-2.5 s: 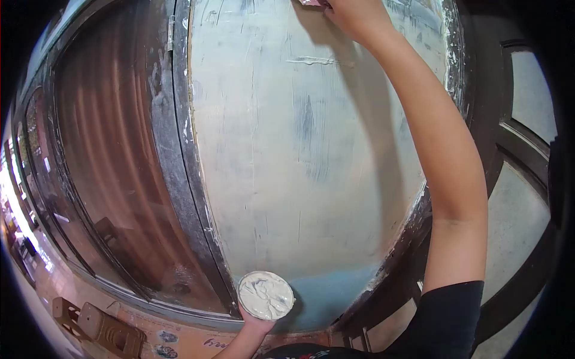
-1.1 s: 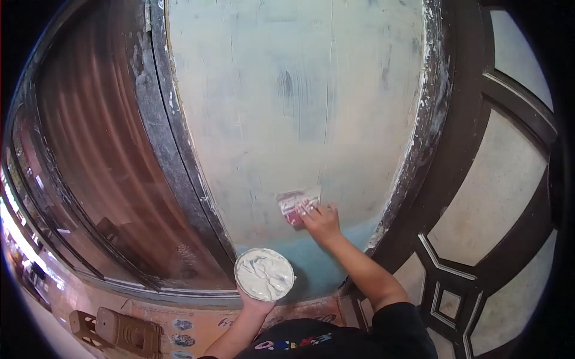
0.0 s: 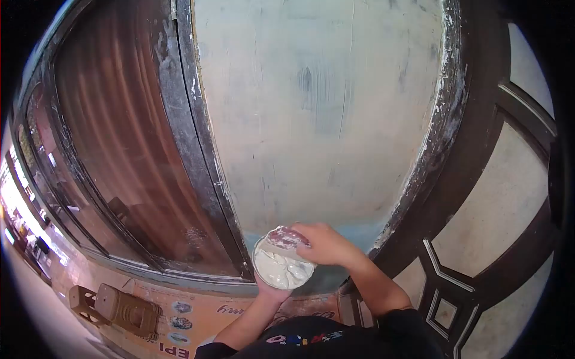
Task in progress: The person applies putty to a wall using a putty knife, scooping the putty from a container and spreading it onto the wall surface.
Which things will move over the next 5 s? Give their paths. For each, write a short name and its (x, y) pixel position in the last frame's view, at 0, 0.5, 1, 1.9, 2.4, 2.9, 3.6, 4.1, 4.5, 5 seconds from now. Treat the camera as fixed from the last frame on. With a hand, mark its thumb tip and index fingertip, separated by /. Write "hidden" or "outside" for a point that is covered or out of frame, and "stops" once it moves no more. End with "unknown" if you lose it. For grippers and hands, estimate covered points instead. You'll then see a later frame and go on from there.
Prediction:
round putty container lid: (283, 262) (281, 257) (283, 251) (276, 242) (278, 244) (279, 245) (280, 248) (278, 254) (270, 260) (265, 268)
red putty knife: (287, 239) (282, 240) (284, 235) (310, 61) (315, 57) (312, 29) outside (317, 108) (314, 173) (311, 236)
left hand: (260, 252)/(279, 238) (256, 249)/(273, 234) (258, 245)/(275, 229) (250, 236)/(272, 221) (254, 236)/(274, 223) unknown
right hand: (301, 247)/(291, 232) (290, 243)/(287, 232) (292, 236)/(289, 226) (331, 60)/(331, 56) (337, 58)/(337, 53) outside (328, 1)/outside (326, 131)/(320, 119) (319, 190)/(314, 182) (314, 250)/(312, 243)

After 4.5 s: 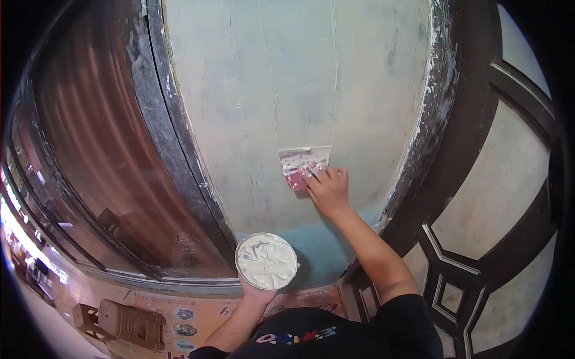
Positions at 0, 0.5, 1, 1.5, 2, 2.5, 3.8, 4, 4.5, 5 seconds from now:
round putty container lid: (266, 261) (262, 270) (258, 277) (276, 265) (275, 257) (277, 255) (277, 251) (272, 241) (276, 240) (281, 244)
red putty knife: (304, 165) (306, 231) (315, 240) (323, 219) (297, 237) (297, 223) (322, 206) (323, 218) (302, 206) (279, 212)
left hand: (241, 254)/(262, 239) (238, 264)/(260, 249) (231, 272)/(252, 256) (250, 259)/(273, 243) (248, 253)/(268, 235) (248, 252)/(267, 234) (250, 243)/(277, 229) (228, 243)/(260, 219) (230, 239)/(263, 215) unknown
right hand: (310, 183)/(305, 175) (311, 245)/(307, 237) (319, 249)/(319, 241) (329, 227)/(333, 217) (314, 251)/(311, 236) (313, 236)/(310, 224) (341, 198)/(336, 184) (334, 208)/(325, 191) (317, 203)/(310, 184) (296, 208)/(285, 197)

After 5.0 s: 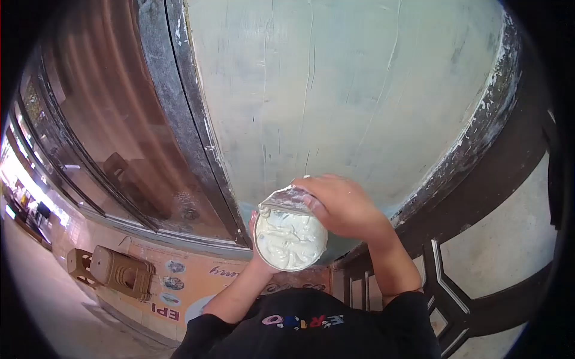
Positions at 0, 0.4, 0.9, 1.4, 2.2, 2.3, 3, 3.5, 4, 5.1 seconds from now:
round putty container lid: (283, 231) (287, 234) (276, 231) (261, 231) (253, 224) (255, 223) (267, 231) (270, 231) (266, 229) (262, 227)
red putty knife: (288, 200) (284, 215) (288, 204) (289, 220) (271, 231) (267, 232) (275, 200) (281, 204) (282, 199) (279, 195)
right hand: (310, 200)/(299, 183) (302, 209)/(285, 195) (298, 199)/(286, 182) (295, 218)/(293, 202) (296, 235)/(293, 236) (291, 239)/(287, 240) (296, 210)/(300, 200) (299, 211)/(303, 208) (297, 203)/(305, 199) (297, 208)/(296, 187)

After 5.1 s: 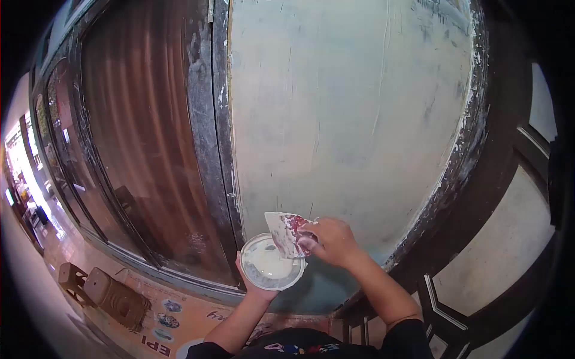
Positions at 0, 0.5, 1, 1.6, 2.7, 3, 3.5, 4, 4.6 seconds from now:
round putty container lid: (272, 262) (268, 263) (280, 263) (316, 261) (305, 264) (311, 264) (299, 266) (299, 266) (305, 267)
red putty knife: (289, 233) (289, 239) (322, 225) (375, 174) (426, 3) (431, 18) (422, 3) (440, 9) (446, 19)
left hand: (237, 252)/(267, 239) (235, 254)/(263, 239) (243, 253)/(278, 237) (279, 253)/(311, 237) (272, 258)/(298, 244) (279, 256)/(306, 244) (266, 260)/(294, 247) (267, 257)/(293, 245) (274, 258)/(301, 246)
right hand: (303, 243)/(303, 227) (319, 262)/(303, 247) (350, 231)/(345, 230) (399, 177)/(389, 174) (435, 13)/(432, 9) (443, 29)/(441, 27) (435, 19)/(428, 5) (455, 23)/(450, 14) (453, 40)/(447, 25)

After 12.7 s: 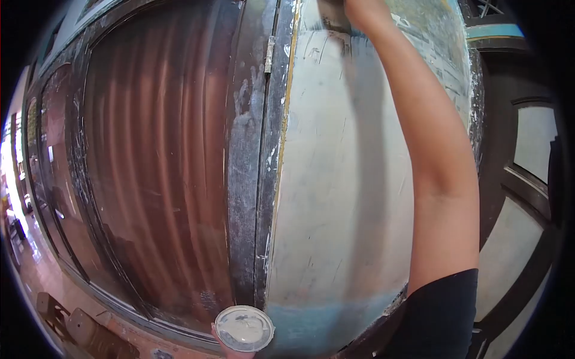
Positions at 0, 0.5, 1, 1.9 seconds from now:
red putty knife: hidden (313, 28) (312, 59) (306, 199)
right hand: outside (326, 35)/(326, 32) (328, 83)/(318, 71) (310, 220)/(302, 206)

